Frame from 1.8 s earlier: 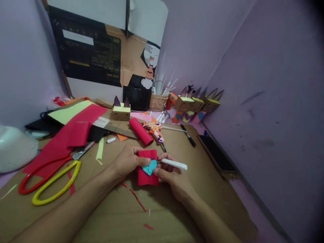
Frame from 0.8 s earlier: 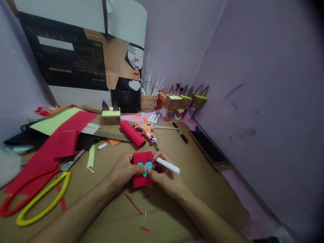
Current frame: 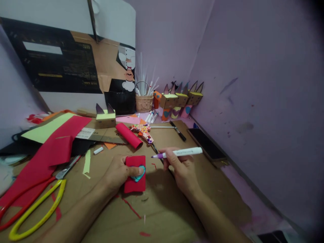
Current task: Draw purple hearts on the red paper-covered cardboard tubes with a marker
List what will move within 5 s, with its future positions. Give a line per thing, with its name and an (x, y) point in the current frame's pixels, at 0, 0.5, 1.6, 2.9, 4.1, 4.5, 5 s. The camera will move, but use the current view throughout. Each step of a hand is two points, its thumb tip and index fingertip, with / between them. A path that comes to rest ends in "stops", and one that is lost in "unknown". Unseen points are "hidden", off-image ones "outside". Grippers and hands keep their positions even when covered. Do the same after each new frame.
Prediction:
white marker with purple tip: (177, 153) (167, 162) (168, 163) (167, 164) (167, 168) (165, 171) (163, 173)
left hand: (144, 171)/(138, 171) (144, 172)/(139, 170) (144, 170)/(137, 169) (143, 170)/(136, 170) (144, 165)/(135, 165) stops
right hand: (167, 149)/(161, 153) (153, 161)/(151, 166) (153, 162)/(153, 166) (152, 165)/(152, 170) (151, 167)/(151, 171) (150, 169)/(149, 174) (147, 172)/(147, 179)

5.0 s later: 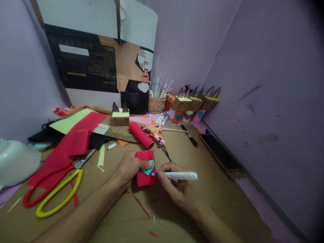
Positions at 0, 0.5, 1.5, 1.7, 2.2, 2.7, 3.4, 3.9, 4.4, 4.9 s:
white marker with purple tip: (176, 175) (175, 177) (172, 180) (173, 180) (180, 174) (175, 176) (177, 174) (181, 171) (179, 172) (177, 173)
right hand: (160, 172)/(159, 179) (159, 175)/(159, 181) (155, 178)/(155, 183) (156, 178)/(155, 184) (163, 172)/(162, 177) (158, 175)/(158, 180) (161, 171)/(160, 177) (164, 169)/(163, 174) (164, 170)/(163, 175) (162, 170)/(162, 176)

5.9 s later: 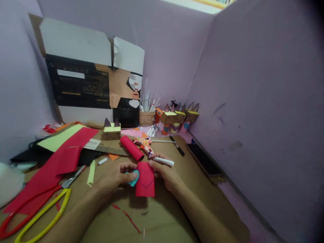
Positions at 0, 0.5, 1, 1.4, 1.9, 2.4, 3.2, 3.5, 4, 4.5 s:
red paper-covered cardboard tube: (145, 180) (147, 176) (144, 171) (144, 172) (144, 169) (143, 172) (147, 178) (102, 145) (97, 142) (113, 147)
turquoise paper heart template: (134, 178) (116, 167) (122, 171) (122, 171) (122, 171) (122, 171) (122, 171) (122, 171) (117, 175) (205, 182)
white marker with purple tip: (162, 161) (167, 160) (168, 161) (163, 161) (178, 156) (167, 162) (167, 162) (149, 167) (120, 171) (211, 178)
left hand: (140, 174)/(140, 171) (128, 162)/(128, 161) (150, 183)/(140, 159) (152, 181)/(145, 162) (153, 179)/(146, 166) (149, 181)/(141, 162) (152, 187)/(149, 182) (107, 151)/(105, 150) (105, 151)/(102, 150) (118, 157)/(114, 156)
right hand: (148, 162)/(152, 158) (154, 161)/(156, 157) (155, 160)/(160, 155) (153, 164)/(155, 155) (172, 149)/(163, 149) (153, 161)/(158, 153) (157, 159)/(158, 154) (139, 168)/(140, 158) (123, 173)/(117, 166) (206, 180)/(204, 172)

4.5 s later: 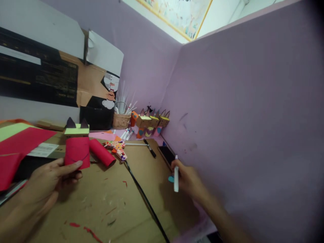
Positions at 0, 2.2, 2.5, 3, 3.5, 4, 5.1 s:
red paper-covered cardboard tube: (77, 153) hidden (110, 179) (111, 181) stops
turquoise paper heart template: (172, 180) hidden (188, 186) stops
white marker with purple tip: (176, 175) (153, 160) (127, 164) (141, 160) (138, 177) (133, 181) (130, 184)
right hand: (172, 178)/(171, 171) (134, 167)/(131, 159) (116, 166)/(120, 157) (132, 156)/(130, 151) (126, 173)/(126, 176) (122, 178)/(121, 179) (119, 182)/(117, 182)

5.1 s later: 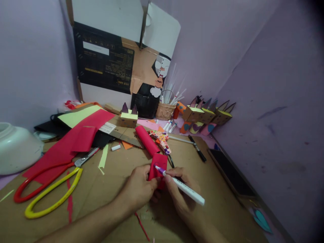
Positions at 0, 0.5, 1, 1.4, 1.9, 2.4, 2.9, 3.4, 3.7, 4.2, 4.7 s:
right hand: (167, 178)/(165, 177) (170, 174)/(167, 175) (167, 178)/(165, 176) (169, 177)/(167, 179) (169, 175)/(167, 175) (171, 176)/(169, 179) (170, 175)/(168, 175) (169, 178)/(168, 181) (173, 174)/(171, 176) (170, 176)/(167, 177) (170, 178)/(168, 182)

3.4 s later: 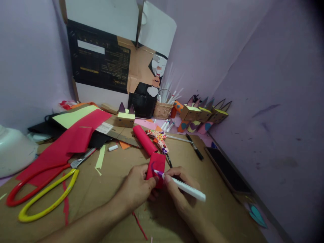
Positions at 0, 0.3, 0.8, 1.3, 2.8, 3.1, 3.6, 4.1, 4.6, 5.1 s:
white marker with purple tip: (181, 186) (183, 182) (179, 182) (181, 185) (185, 182) (183, 181) (182, 185) (179, 183) (184, 186) (186, 182)
right hand: (167, 176)/(165, 180) (170, 173)/(168, 175) (167, 175)/(165, 176) (167, 177)/(166, 181) (171, 173)/(169, 175) (170, 171)/(167, 173) (168, 176)/(166, 180) (166, 175)/(164, 177) (168, 177)/(167, 182) (172, 173)/(170, 177)

